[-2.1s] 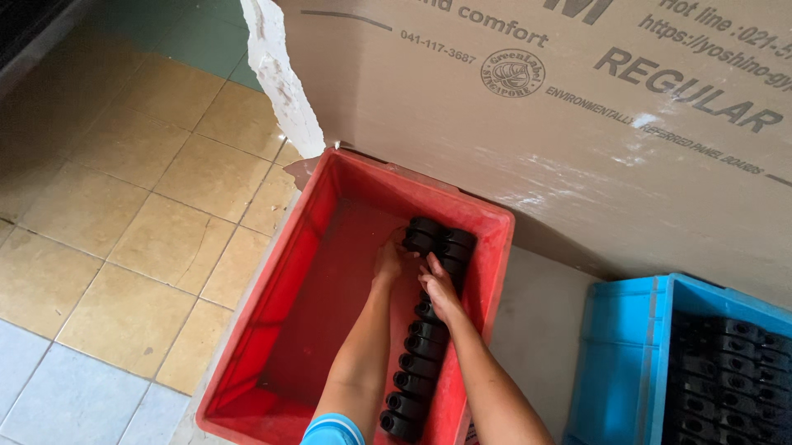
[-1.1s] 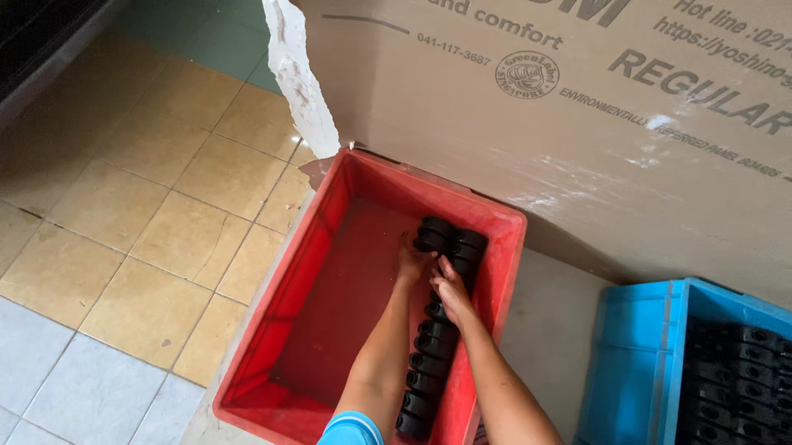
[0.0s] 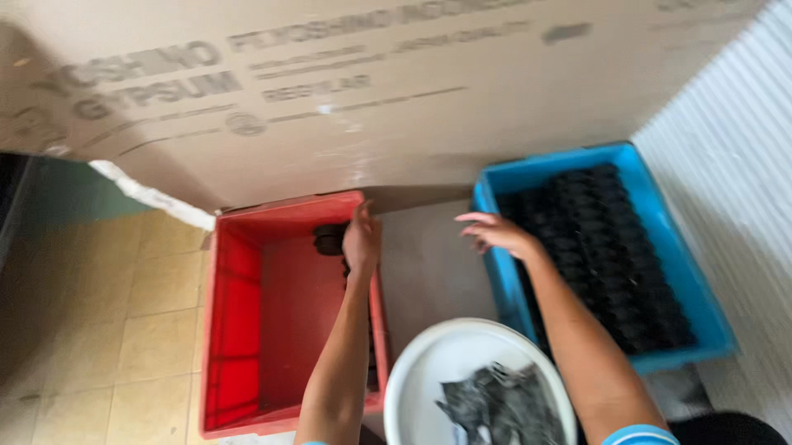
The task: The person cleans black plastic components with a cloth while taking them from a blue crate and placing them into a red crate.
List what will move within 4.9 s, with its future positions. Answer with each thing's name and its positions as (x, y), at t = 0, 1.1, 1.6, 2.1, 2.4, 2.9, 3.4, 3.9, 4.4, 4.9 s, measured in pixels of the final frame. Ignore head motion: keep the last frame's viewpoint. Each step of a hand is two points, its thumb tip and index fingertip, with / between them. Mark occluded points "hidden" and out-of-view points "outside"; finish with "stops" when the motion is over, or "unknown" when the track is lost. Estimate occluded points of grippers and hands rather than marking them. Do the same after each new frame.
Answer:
black round plastic component: hidden (542, 217) (544, 201) (493, 311) (453, 393) (430, 409) (446, 407) (451, 407) (459, 409) (471, 417)
gray patterned cloth: (501, 405) (501, 405) (501, 405) (501, 405) (501, 405) (506, 414) (532, 406) (556, 402) stops
left hand: (374, 221)/(368, 205) (553, 224)/(531, 222) (545, 211)/(523, 188) (478, 332)/(467, 290) (449, 428)/(424, 372) (436, 444)/(405, 389) (451, 441)/(425, 387) (454, 440)/(432, 386) (465, 443)/(440, 386) outside/(457, 393)
right hand: (467, 230)/(459, 218) (552, 227)/(551, 208) (559, 224)/(572, 184) (510, 345)/(510, 287) (470, 420)/(453, 362) outside/(465, 394) (533, 444)/(511, 409) (518, 443)/(490, 404) (483, 441)/(473, 411) outside/(485, 418)

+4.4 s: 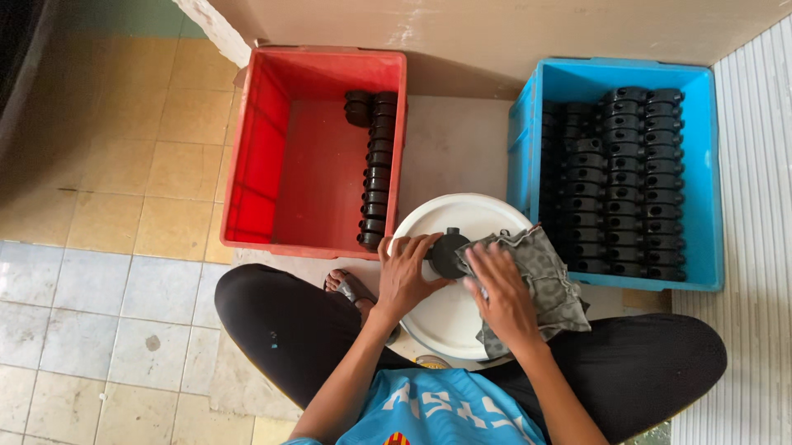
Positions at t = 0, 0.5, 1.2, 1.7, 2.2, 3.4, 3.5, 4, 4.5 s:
left hand: (447, 282)/(439, 232) (454, 287)/(453, 240) stops
right hand: (464, 279)/(464, 251) (476, 286)/(473, 260) (471, 279)/(446, 255) (467, 300)/(443, 273) (464, 283)/(443, 258) (488, 291)/(470, 268) (481, 278)/(466, 255) (477, 271)/(460, 249) (478, 277)/(461, 254)

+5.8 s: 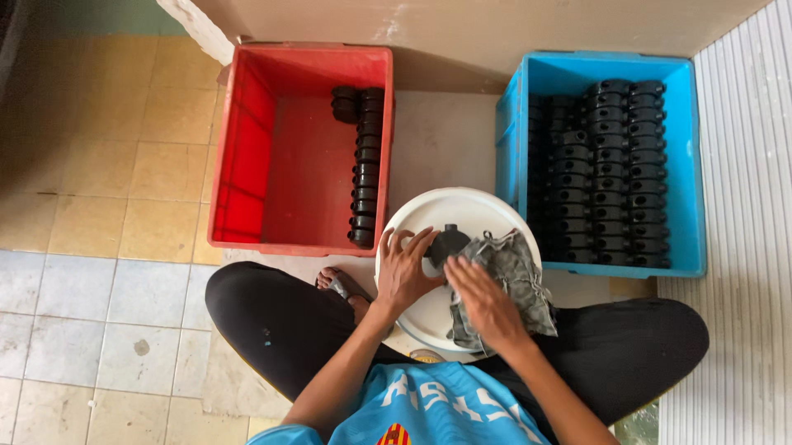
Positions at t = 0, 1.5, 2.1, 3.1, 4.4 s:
gray patterned cloth: (502, 288) (506, 294) (472, 275) stops
left hand: (444, 275)/(437, 233) (437, 279)/(421, 220) (431, 268)/(424, 228) (419, 263)/(422, 228) (436, 274)/(422, 226)
right hand: (463, 291)/(445, 269) (481, 288)/(466, 267) (431, 278)/(422, 258) (413, 283)/(421, 253) (439, 268)/(431, 235)

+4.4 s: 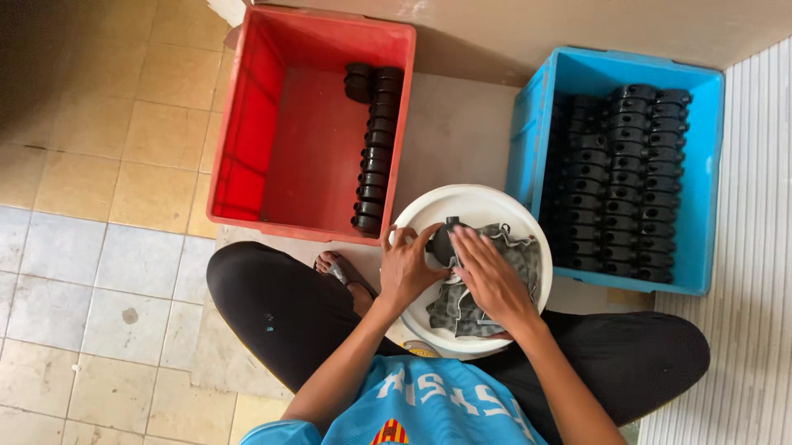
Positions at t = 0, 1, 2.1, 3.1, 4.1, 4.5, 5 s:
black round plastic component: (450, 244) (450, 241) (452, 239) (454, 238) (452, 236) (409, 209) (328, 123)
gray patterned cloth: (486, 281) (487, 284) (481, 286) (479, 288) (480, 297) stops
left hand: (446, 274)/(437, 224) (444, 269)/(436, 223) (440, 267)/(435, 223) (438, 267)/(436, 221) (457, 265)/(431, 218) (417, 246)/(391, 195) (336, 126)/(306, 120)
right hand: (452, 270)/(447, 235) (458, 268)/(460, 235) (438, 287)/(441, 243) (451, 304)/(442, 264) (478, 305)/(470, 270) (432, 252)/(441, 198) (353, 154)/(363, 121)

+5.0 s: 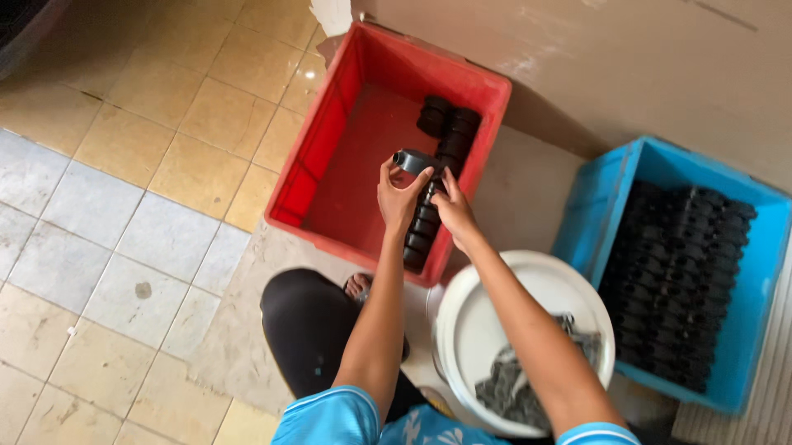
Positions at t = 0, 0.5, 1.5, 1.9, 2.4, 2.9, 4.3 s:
black round plastic component: (418, 163) (413, 143) (427, 137) stops
left hand: (432, 172)/(398, 156) (428, 139)/(401, 137) (436, 143)/(412, 135) (433, 140)/(408, 133) (435, 142)/(415, 122) (424, 144)/(416, 112) (429, 155)/(414, 127)
right hand: (432, 198)/(448, 167) (432, 176)/(438, 155) (432, 163)/(442, 143) (433, 162)/(440, 141) stops

